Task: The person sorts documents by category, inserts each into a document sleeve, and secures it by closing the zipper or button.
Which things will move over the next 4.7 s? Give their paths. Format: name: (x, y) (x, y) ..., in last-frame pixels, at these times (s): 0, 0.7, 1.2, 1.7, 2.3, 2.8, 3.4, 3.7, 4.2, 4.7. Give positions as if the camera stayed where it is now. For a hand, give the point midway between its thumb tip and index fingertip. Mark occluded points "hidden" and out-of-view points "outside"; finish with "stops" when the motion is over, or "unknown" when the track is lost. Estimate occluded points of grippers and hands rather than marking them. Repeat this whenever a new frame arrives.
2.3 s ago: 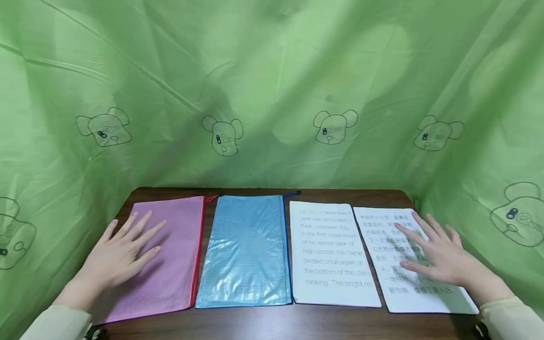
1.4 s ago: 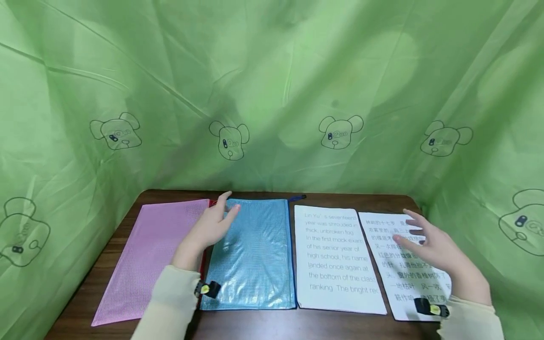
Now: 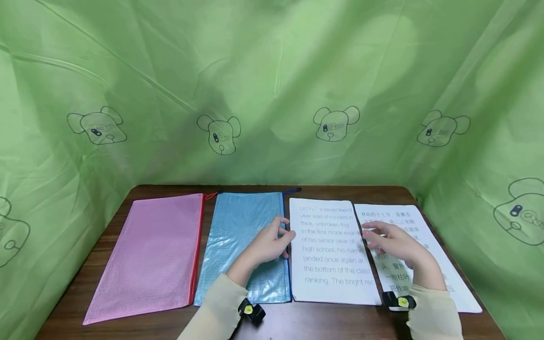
white papers with English text: (330, 246) (329, 247) (329, 248) (325, 239) (321, 221) (319, 217) (322, 218) (326, 218) (333, 225) (332, 233)
left hand: (291, 227) (292, 233) (297, 236) (296, 231) (287, 216) (284, 213) (285, 216) (280, 215) (282, 231) (283, 235)
right hand: (364, 232) (362, 236) (359, 235) (352, 231) (345, 221) (344, 213) (350, 210) (353, 210) (360, 215) (360, 218)

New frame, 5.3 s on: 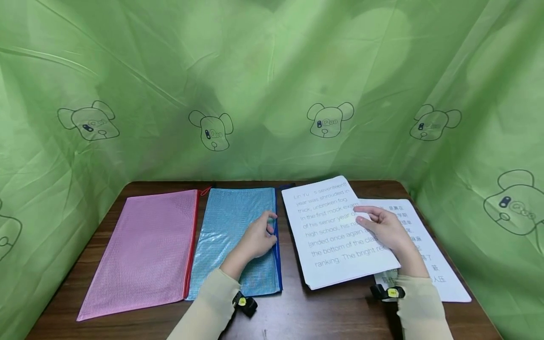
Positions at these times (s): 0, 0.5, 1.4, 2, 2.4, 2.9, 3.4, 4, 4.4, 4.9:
white papers with English text: (330, 230) (333, 231) (325, 231) (315, 227) (313, 228) (309, 227) (304, 227) (291, 229) (283, 231) (279, 232)
right hand: (356, 215) (358, 213) (345, 214) (338, 213) (336, 212) (333, 212) (327, 213) (314, 216) (307, 219) (312, 221)

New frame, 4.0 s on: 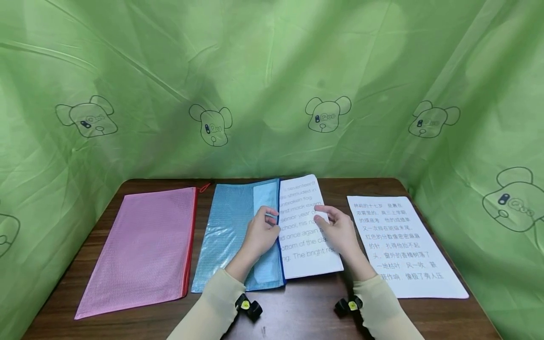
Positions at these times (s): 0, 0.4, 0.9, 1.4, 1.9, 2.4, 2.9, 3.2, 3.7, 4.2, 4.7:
white papers with English text: (292, 226) (284, 228) (279, 229) (279, 229) (273, 229) (264, 231) (256, 232) (251, 233) (251, 234) (247, 237) (247, 237)
right hand: (315, 213) (307, 215) (312, 218) (315, 220) (309, 222) (301, 225) (292, 231) (288, 233) (286, 236) (292, 232) (302, 225)

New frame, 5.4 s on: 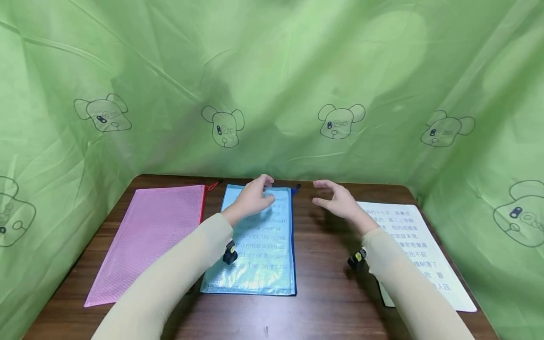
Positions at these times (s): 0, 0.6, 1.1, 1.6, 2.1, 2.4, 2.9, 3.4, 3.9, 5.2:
white papers with English text: (253, 237) (253, 237) (255, 242) (257, 250) (255, 254) (256, 255) (255, 255) (254, 252) (254, 249) (248, 237)
blue zippered document sleeve: (252, 237) (252, 237) (255, 242) (257, 250) (255, 254) (255, 254) (255, 255) (254, 252) (253, 249) (247, 237)
left hand: (272, 189) (278, 188) (281, 195) (281, 192) (282, 191) (282, 192) (282, 192) (277, 187) (274, 184) (237, 166)
right hand: (313, 193) (302, 192) (297, 193) (289, 193) (292, 193) (292, 194) (293, 196) (291, 206) (291, 214) (307, 245)

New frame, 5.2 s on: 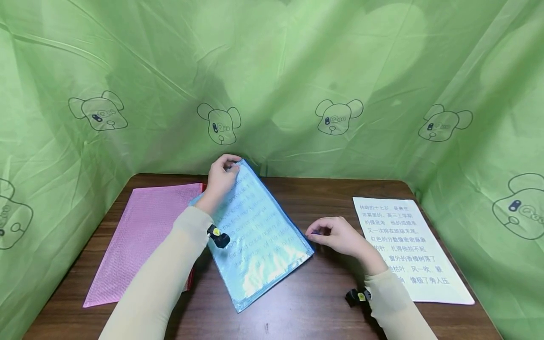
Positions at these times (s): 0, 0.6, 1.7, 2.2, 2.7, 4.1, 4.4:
white papers with Chinese text: (404, 246) (404, 246) (404, 246) (404, 246) (404, 246) (388, 244) (384, 241)
left hand: (236, 162) (227, 160) (273, 161) (313, 191) (343, 218) (357, 235) (355, 234)
right hand: (307, 239) (320, 241) (393, 219) (423, 225) (428, 226) (408, 232) (405, 229)

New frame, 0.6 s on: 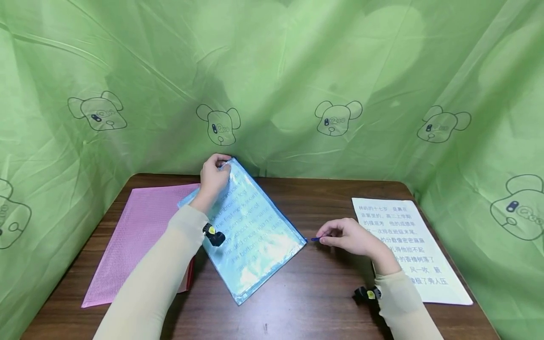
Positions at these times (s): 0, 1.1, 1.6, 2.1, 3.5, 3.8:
white papers with English text: (241, 230) (251, 236) stops
white papers with Chinese text: (403, 246) (403, 246) (403, 246) (403, 246) (387, 244) (383, 242)
blue zippered document sleeve: (240, 230) (251, 236) stops
left hand: (226, 161) (272, 162) (312, 191) (342, 219) (356, 235) (354, 235)
right hand: (319, 242) (392, 220) (422, 226) (427, 226) (406, 233) (403, 230)

